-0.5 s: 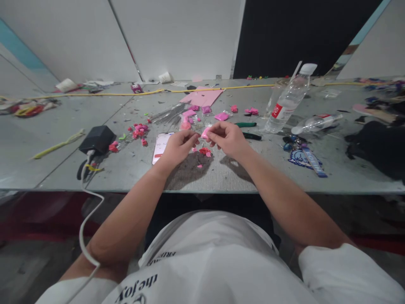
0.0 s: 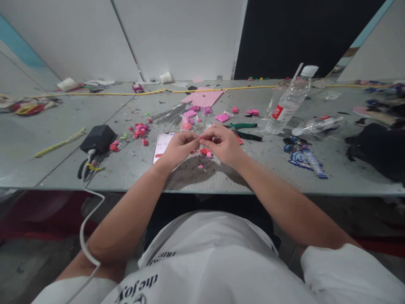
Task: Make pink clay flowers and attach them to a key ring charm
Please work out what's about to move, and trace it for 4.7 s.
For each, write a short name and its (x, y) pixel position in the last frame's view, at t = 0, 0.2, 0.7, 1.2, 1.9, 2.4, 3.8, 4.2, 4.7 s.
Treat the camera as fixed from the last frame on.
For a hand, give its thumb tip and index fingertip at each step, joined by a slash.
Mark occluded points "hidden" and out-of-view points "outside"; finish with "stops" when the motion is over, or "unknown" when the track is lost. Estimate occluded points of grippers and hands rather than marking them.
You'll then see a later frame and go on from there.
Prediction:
small pink clay flower: hidden hidden hidden hidden hidden (206, 166) (208, 169) (208, 169) (211, 175)
left hand: (204, 141)/(198, 149) (202, 140)/(197, 147) (201, 145)/(195, 152) (205, 148)/(201, 154) (202, 166)/(204, 167) (203, 167)/(208, 166) (206, 171)/(206, 169) (207, 172)/(207, 170) (208, 177)/(212, 177)
right hand: (199, 141)/(200, 142) (200, 140)/(196, 140) (198, 144)/(199, 144) (205, 143)/(209, 143) (223, 143)/(224, 151) (215, 180)/(212, 178) (210, 172)/(210, 172) (209, 172)/(213, 176) (210, 179)/(229, 189)

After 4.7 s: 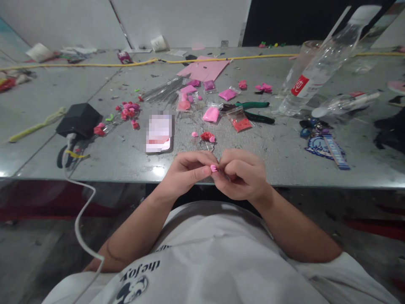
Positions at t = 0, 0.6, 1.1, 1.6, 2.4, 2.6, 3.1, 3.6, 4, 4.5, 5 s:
small lump of pink clay: (194, 134) (194, 134) (194, 134) (194, 135) (209, 143) (209, 144) (203, 141) (209, 143) (207, 146) (199, 144) (204, 148)
left hand: (210, 170)/(215, 170) (207, 171)/(217, 174) (207, 163)/(210, 164) (188, 142)/(197, 139) (211, 148)/(213, 141) (208, 148)/(211, 141) (204, 144)/(204, 140) (214, 147)/(211, 145) (211, 147)/(208, 148) (205, 145)/(203, 142) (212, 150)/(208, 148)
right hand: (212, 173)/(236, 185) (210, 178)/(235, 186) (215, 167)/(235, 178) (219, 159)/(231, 173) (211, 148)/(208, 144) (212, 147)/(209, 148) (233, 137)/(228, 148) (214, 145)/(207, 144) (212, 151)/(206, 152) (214, 146)/(212, 148) (210, 152)/(205, 152)

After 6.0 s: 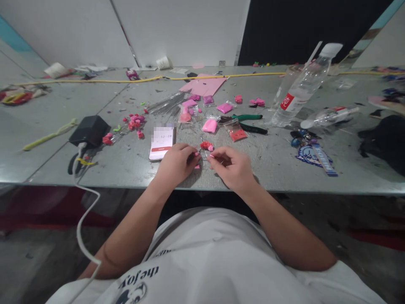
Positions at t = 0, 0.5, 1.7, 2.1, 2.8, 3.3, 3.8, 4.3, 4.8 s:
small lump of pink clay: (196, 154) (194, 151) (191, 151) (189, 149) (193, 152) hidden hidden hidden hidden
left hand: (199, 156)/(198, 155) (195, 153)/(197, 151) (191, 152)/(195, 149) (192, 150)/(193, 147) (198, 154)/(198, 149) (199, 153)/(199, 151) (209, 165)/(207, 166) (207, 166)/(205, 168) (210, 169)/(206, 173)
right hand: (208, 158)/(210, 159) (212, 155)/(206, 150) (212, 153)/(207, 150) (212, 153)/(207, 150) (206, 157)/(208, 158) (207, 158)/(206, 157) (205, 168)/(201, 165) (204, 170)/(202, 167) (207, 170)/(209, 166)

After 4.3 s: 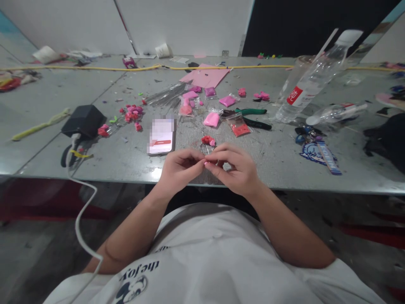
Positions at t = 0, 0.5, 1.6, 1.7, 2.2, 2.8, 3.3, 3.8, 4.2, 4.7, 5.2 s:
small pink clay flower: hidden hidden (205, 156) (206, 156) (213, 159) (212, 160) (212, 163) (213, 164) (211, 165) (212, 167) (209, 169)
left hand: (209, 162)/(207, 164) (212, 165)/(208, 169) (207, 158)/(206, 156) (211, 158)/(209, 157) (213, 162)/(213, 157) (213, 165)/(215, 158) (212, 167)/(218, 161) (211, 172)/(220, 162) (209, 168)/(222, 166) (211, 171)/(225, 170) (212, 174)/(213, 173)
right hand: (206, 165)/(204, 163) (210, 166)/(212, 162) (216, 160)/(216, 160) (215, 161)/(215, 159) (212, 161)/(211, 160) (211, 163)/(213, 160) (210, 170)/(218, 163) (211, 175)/(220, 164) (213, 174)/(220, 167) (206, 178)/(219, 168) (210, 179)/(217, 165)

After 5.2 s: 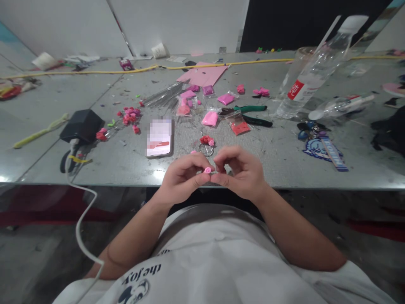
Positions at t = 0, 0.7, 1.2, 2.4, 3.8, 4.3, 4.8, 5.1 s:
key ring charm with red and pink clay flowers: (207, 143) (207, 143) (208, 143) (196, 134) (206, 145) (206, 147) (207, 151) (209, 152)
small pink clay flower: (208, 171) (225, 155) (229, 141) (209, 167) (211, 148) (212, 150) (212, 154) (213, 156)
left hand: (211, 177)/(212, 175) (210, 160)/(211, 154) (212, 156)/(202, 144) (203, 148)/(190, 147) (214, 153)/(212, 150) (214, 153)/(213, 152) (214, 157)/(214, 153) (217, 158)/(218, 155)
right hand: (209, 182)/(216, 166) (219, 160)/(219, 154) (230, 137)/(235, 134) (205, 174)/(212, 166) (216, 148)/(214, 144) (218, 150)/(212, 147) (217, 150)/(216, 150) (216, 154)/(217, 155)

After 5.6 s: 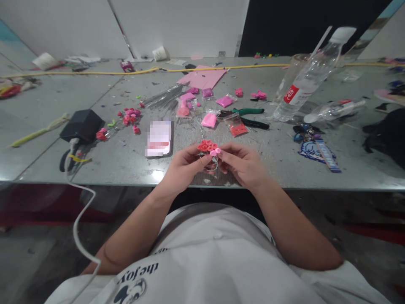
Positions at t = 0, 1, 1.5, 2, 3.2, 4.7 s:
left hand: (213, 158)/(216, 152) (211, 157)/(209, 152) (212, 158)/(209, 151) (214, 161)/(210, 154) (212, 159)/(212, 151) (194, 153)/(194, 153)
right hand: (217, 153)/(214, 154) (214, 155)/(215, 152) (215, 154)/(214, 154) (215, 152)/(216, 154) (216, 154)/(213, 152) (213, 161)/(212, 165)

